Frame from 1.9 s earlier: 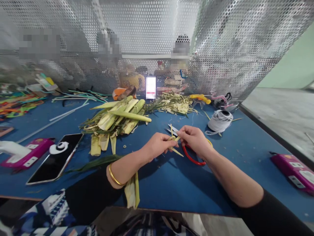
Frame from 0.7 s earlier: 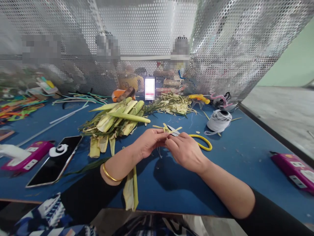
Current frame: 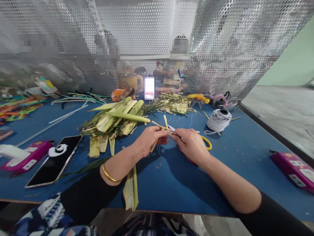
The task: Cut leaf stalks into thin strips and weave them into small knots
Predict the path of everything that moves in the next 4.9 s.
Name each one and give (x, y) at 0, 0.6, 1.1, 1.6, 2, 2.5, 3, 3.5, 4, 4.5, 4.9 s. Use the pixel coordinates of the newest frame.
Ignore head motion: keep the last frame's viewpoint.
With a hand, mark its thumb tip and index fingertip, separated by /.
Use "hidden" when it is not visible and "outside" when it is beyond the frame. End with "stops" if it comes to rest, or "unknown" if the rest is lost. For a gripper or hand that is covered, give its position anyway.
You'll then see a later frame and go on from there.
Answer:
woven knot of thin leaf strips: (167, 130) (168, 131) (174, 139) (174, 152) (176, 147) (168, 129) (168, 132) (169, 133) (170, 133) (173, 139) (175, 139)
left hand: (173, 132)/(172, 134) (172, 130)/(171, 135) (179, 143)/(173, 148) (178, 148)/(179, 157) (179, 143)/(179, 151) (174, 132)/(175, 130) (173, 134)/(173, 134) (174, 134)/(171, 137) (171, 131)/(172, 136) (177, 140)/(174, 145) (178, 142)/(175, 147)
right hand: (172, 135)/(173, 140) (174, 130)/(175, 139) (175, 130)/(180, 136) (170, 137)/(172, 144) (177, 130)/(177, 133) (168, 140)/(173, 149) (167, 144)/(171, 152) (173, 137)/(175, 145) (171, 132)/(173, 143) (173, 132)/(178, 139) (175, 131)/(179, 137)

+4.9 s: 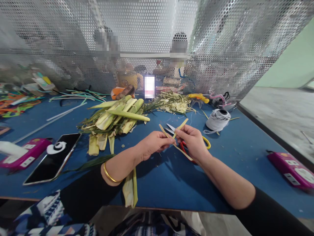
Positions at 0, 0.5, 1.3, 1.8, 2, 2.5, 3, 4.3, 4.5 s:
woven knot of thin leaf strips: (174, 138) (173, 139) (176, 139) (166, 128) (166, 129) (174, 133) (170, 138) (167, 135) (165, 133)
left hand: (178, 140)/(174, 145) (176, 136)/(173, 145) (178, 137)/(178, 145) (171, 131)/(171, 128) (171, 132)/(169, 129) (178, 137)/(179, 134) (177, 139)/(177, 142) (168, 133)/(170, 140) (167, 129)/(169, 137)
right hand: (175, 130)/(179, 135) (170, 133)/(171, 134) (179, 124)/(178, 129) (166, 140)/(171, 150) (167, 142)/(172, 152) (179, 124)/(180, 128) (173, 129)/(175, 134) (174, 135)/(172, 138) (169, 140)/(167, 144)

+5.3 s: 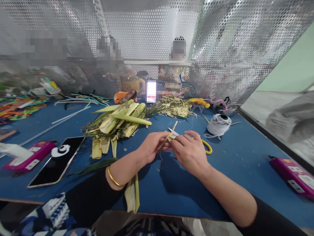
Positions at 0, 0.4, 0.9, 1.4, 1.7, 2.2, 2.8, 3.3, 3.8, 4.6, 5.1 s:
left hand: (172, 136)/(174, 138) (175, 141)/(175, 141) (172, 137)/(174, 138) (175, 145)/(174, 144) (176, 142)/(176, 141) (178, 146)/(176, 141) (175, 137)/(175, 138) (174, 136)/(170, 138) (175, 140)/(176, 140) (171, 138)/(171, 137) (171, 143)/(169, 138)
right hand: (173, 142)/(173, 146) (165, 149)/(163, 150) (177, 136)/(176, 139) (166, 151)/(165, 153) (173, 141)/(170, 143) (172, 141)/(175, 143) (171, 139)/(174, 143) (172, 143)/(167, 143) (175, 137)/(178, 142) (176, 135)/(175, 137) (175, 140)/(176, 143)

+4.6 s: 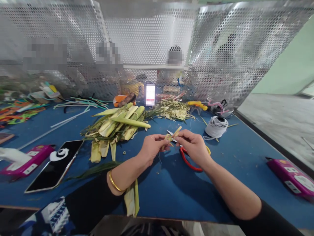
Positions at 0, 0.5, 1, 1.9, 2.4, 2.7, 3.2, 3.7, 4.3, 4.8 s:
woven knot of thin leaf strips: (170, 138) (171, 140) (171, 143) (176, 153) (176, 151) (171, 143) (171, 145) (168, 140) (168, 140) (168, 137)
left hand: (170, 141)/(170, 139) (170, 145)/(168, 141) (173, 147)/(170, 145) (176, 158)/(173, 161) (183, 157)/(175, 162) (175, 146)/(172, 151) (175, 148)/(174, 152) (173, 143)/(169, 147) (175, 142)/(172, 144) (170, 138)/(170, 139)
right hand: (175, 138)/(174, 140) (174, 142)/(175, 146) (175, 144)/(175, 146) (174, 140)/(176, 146) (174, 140)/(176, 146) (175, 138)/(176, 143) (178, 137)/(178, 141) (164, 154)/(166, 157) (164, 159)/(164, 162) (173, 140)/(175, 146)

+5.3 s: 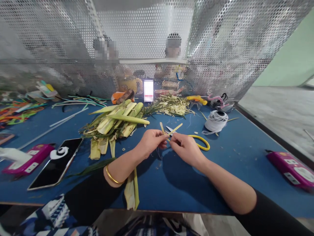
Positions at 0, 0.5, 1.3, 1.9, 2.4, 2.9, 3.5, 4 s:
woven knot of thin leaf strips: (168, 135) (168, 139) (173, 146) (171, 139) (169, 134) (166, 131) (163, 128) (166, 135)
left hand: (173, 136)/(169, 140) (171, 135)/(169, 142) (177, 148)/(174, 153) (175, 139)/(170, 145) (173, 136)/(173, 140) (170, 136)/(171, 135) (164, 130)/(166, 129) (170, 135)/(170, 137)
right hand: (172, 143)/(176, 148) (181, 128)/(181, 133) (172, 136)/(175, 142) (174, 129)/(173, 135) (181, 124)/(181, 127) (166, 141)/(172, 152) (171, 133)/(172, 142) (171, 136)/(173, 141)

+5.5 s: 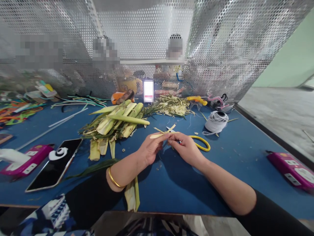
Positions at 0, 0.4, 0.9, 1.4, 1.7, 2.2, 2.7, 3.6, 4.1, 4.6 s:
woven knot of thin leaf strips: (167, 133) (168, 133) (169, 131) (168, 133) (170, 135) (171, 132) (169, 139) (169, 129) (171, 127) (183, 142)
green leaf stalk with pale sheath: (133, 191) (133, 191) (133, 191) (133, 191) (133, 191) (133, 191) (133, 191) (133, 186) (140, 167) (177, 123)
left hand: (173, 134)/(170, 137) (174, 136)/(172, 136) (175, 136)/(175, 134) (173, 136)/(172, 133) (172, 140)/(174, 137) (157, 127)/(163, 129) (173, 139)/(173, 139) (138, 164)/(127, 174) (140, 167)/(138, 170) (173, 124)/(165, 110)
right hand: (169, 140)/(171, 146) (170, 140)/(171, 146) (171, 139)/(171, 144) (174, 133)/(174, 135) (176, 133)/(177, 137) (180, 130)/(179, 135) (175, 134)/(174, 137) (173, 139)/(175, 143) (174, 136)/(175, 140) (177, 127)/(175, 128)

